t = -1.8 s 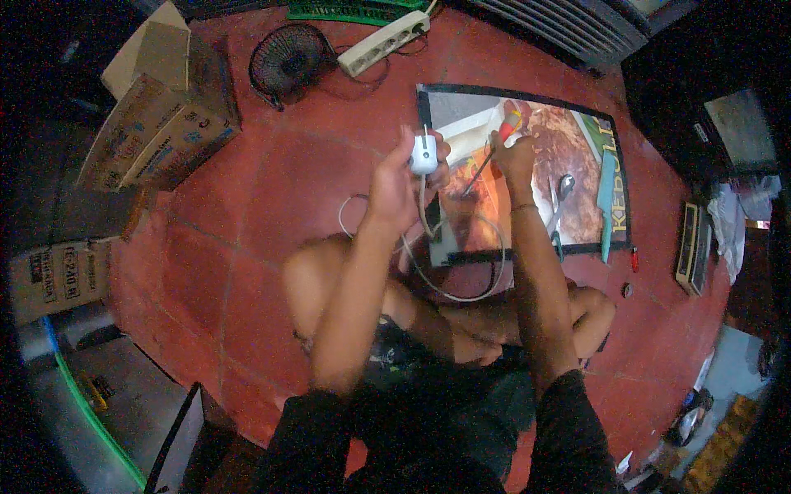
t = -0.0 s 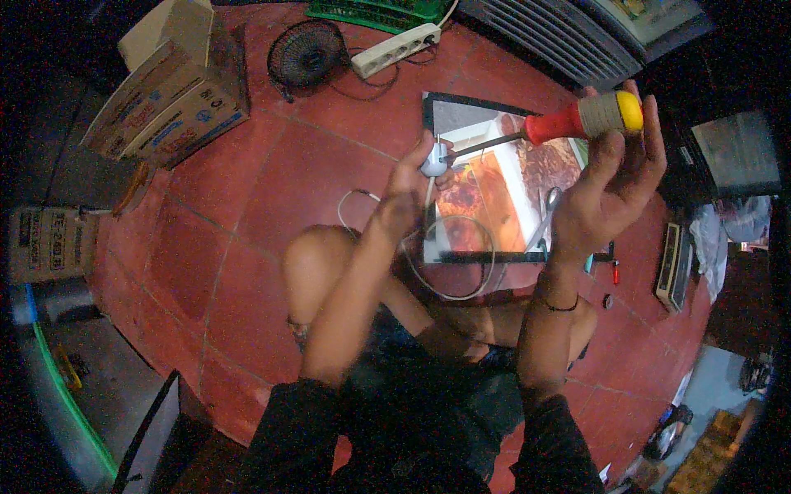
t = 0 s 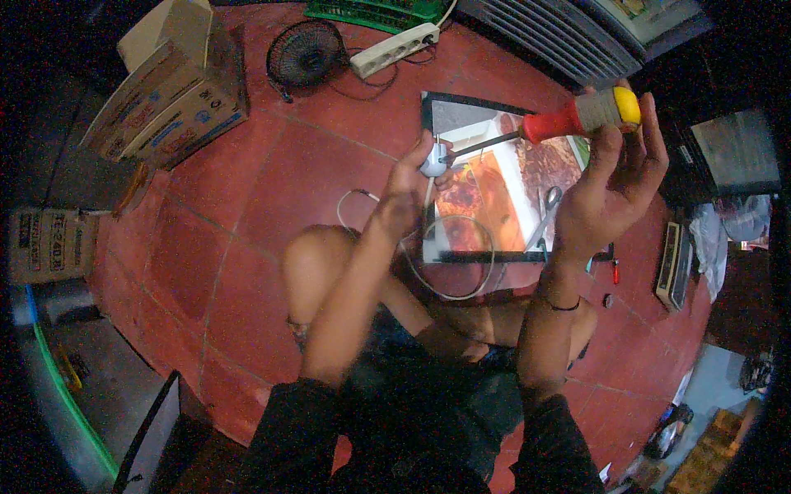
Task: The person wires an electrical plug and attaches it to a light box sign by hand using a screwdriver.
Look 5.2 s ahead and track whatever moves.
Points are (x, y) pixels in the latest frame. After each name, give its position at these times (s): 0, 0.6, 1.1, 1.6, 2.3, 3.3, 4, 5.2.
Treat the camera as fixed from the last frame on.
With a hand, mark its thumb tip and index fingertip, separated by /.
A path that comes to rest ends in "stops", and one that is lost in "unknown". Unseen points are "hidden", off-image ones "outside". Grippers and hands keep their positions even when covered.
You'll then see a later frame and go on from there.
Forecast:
red and yellow screwdriver: (552, 123) (537, 130) (533, 121) (536, 129) (528, 114) (524, 124) stops
right hand: (612, 128)/(652, 107) (603, 132)/(615, 98) (600, 116)/(606, 72) (599, 121)/(611, 68) (591, 101)/(623, 48) (590, 107)/(601, 75) (592, 110)/(603, 87) (563, 110)/(588, 96)

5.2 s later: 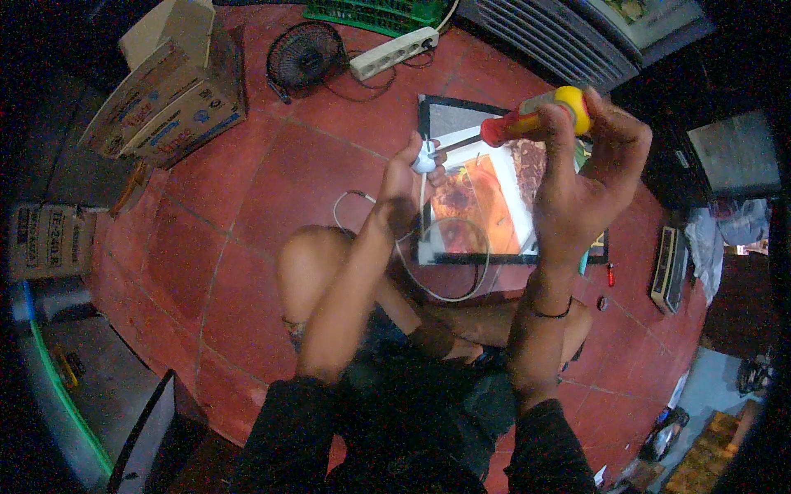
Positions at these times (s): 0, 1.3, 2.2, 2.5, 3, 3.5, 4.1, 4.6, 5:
red and yellow screwdriver: (513, 126) (509, 124) (502, 125) (493, 122) (502, 127) (498, 129) (507, 128) stops
right hand: (552, 110)/(577, 97) (567, 114)/(593, 110) (550, 114)/(564, 88) (539, 114)/(563, 91) (539, 127)/(576, 98) (516, 137)/(565, 106) (553, 126)/(577, 107) (539, 134)/(573, 117) (562, 130)/(582, 121)

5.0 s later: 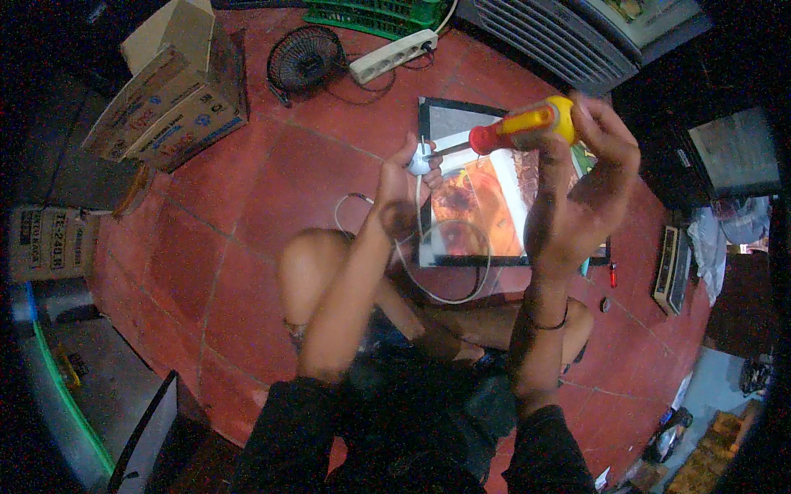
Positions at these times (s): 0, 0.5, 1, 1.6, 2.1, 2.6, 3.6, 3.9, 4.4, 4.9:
white electrical plug with cord: (419, 161) (422, 162) (419, 164) (414, 165) (417, 166) (402, 161) (314, 103) (191, 142) (214, 170) (236, 196)
red and yellow screwdriver: (501, 133) (512, 132) (510, 135) (495, 139) (547, 161) (553, 150) (621, 380) (582, 383) (592, 387) (592, 387)
teal kitchen knife: (586, 266) (586, 266) (586, 266) (586, 266) (586, 266) (586, 266) (586, 266) (586, 266) (625, 232) (644, 321)
left hand: (407, 132)/(433, 147) (409, 134)/(434, 149) (406, 134)/(431, 149) (405, 138)/(427, 153) (402, 140)/(423, 152) (389, 144)/(409, 141) (351, 141)/(349, 141) (323, 142)/(318, 139) (367, 131)/(363, 117) (529, 223)/(540, 193)
right hand: (557, 129)/(576, 119) (539, 119)/(568, 104) (530, 124)/(561, 110) (508, 140)/(549, 121) (507, 146)/(560, 131) (493, 157)/(551, 138) (625, 374)/(625, 375) (580, 380)/(583, 380) (580, 240)/(585, 243) (593, 338)/(595, 338)

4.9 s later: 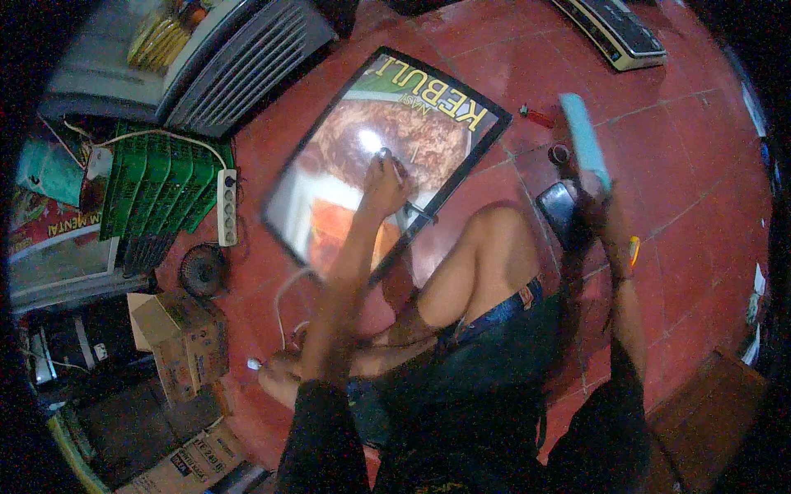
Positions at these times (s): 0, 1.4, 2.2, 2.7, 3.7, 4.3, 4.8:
teal kitchen knife: (588, 148) (629, 199) stops
black-handled scissors: (398, 183) (476, 159) (558, 158) stops
left hand: (414, 185)/(396, 153) (456, 174)/(464, 147) (379, 169)/(368, 157) (316, 193)/(314, 192) (343, 156)/(334, 145) (399, 139)/(398, 139) (336, 226)/(329, 215)
right hand: (600, 193)/(607, 187) (524, 204)/(518, 200) (559, 200)/(560, 191) (402, 155)/(392, 146) (430, 143)/(428, 133) (427, 146)/(428, 137) (384, 182)/(379, 168)

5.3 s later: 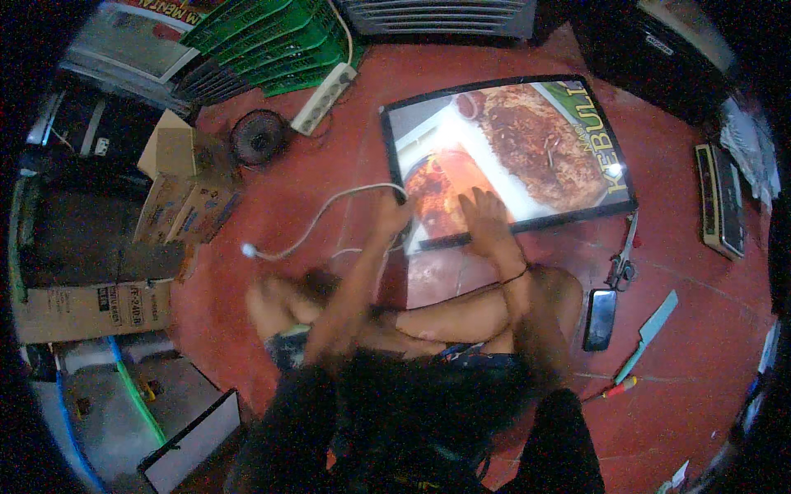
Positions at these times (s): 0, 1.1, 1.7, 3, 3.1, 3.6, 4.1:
white electrical plug with cord: (248, 249) (239, 256) (250, 264) (267, 261) (268, 258) (265, 264) (173, 122)
light box sign with food picture: (504, 158) (498, 156) (478, 158) stops
left hand: (419, 197)/(397, 192) (268, 205)/(273, 191) (212, 278)/(207, 270) (203, 279)/(207, 275) (203, 277)/(207, 273) (237, 252)/(244, 248) (155, 144)/(139, 140)
right hand: (464, 249)/(462, 197) (454, 235)/(463, 201) (314, 264)/(305, 242) (313, 251)/(316, 250) (316, 250)/(317, 250) (330, 264)/(318, 251) (333, 233)/(330, 223)

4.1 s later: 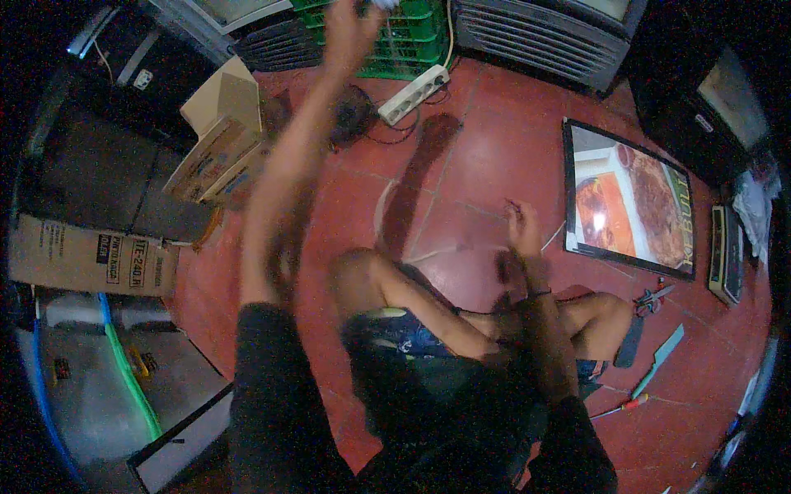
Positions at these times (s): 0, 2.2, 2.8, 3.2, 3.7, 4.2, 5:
white electrical plug with cord: (384, 4) (445, 125) (424, 124) (427, 124) (422, 117) stops
white power strip: (413, 94) (431, 102) (426, 104) (427, 95) (435, 95) (442, 94) (433, 93)
left hand: (383, 8)/outside (406, 121)/(407, 114) (403, 128)/(405, 119) (412, 119)/(407, 106) (413, 117)/(409, 108) (418, 115)/(415, 111) (409, 108)/(401, 101)
right hand: (511, 210)/(510, 199) (450, 125)/(458, 116) (423, 125)/(430, 117) (423, 122)/(431, 116) (432, 109)/(436, 109) (440, 106)/(443, 106) (439, 248)/(442, 227)

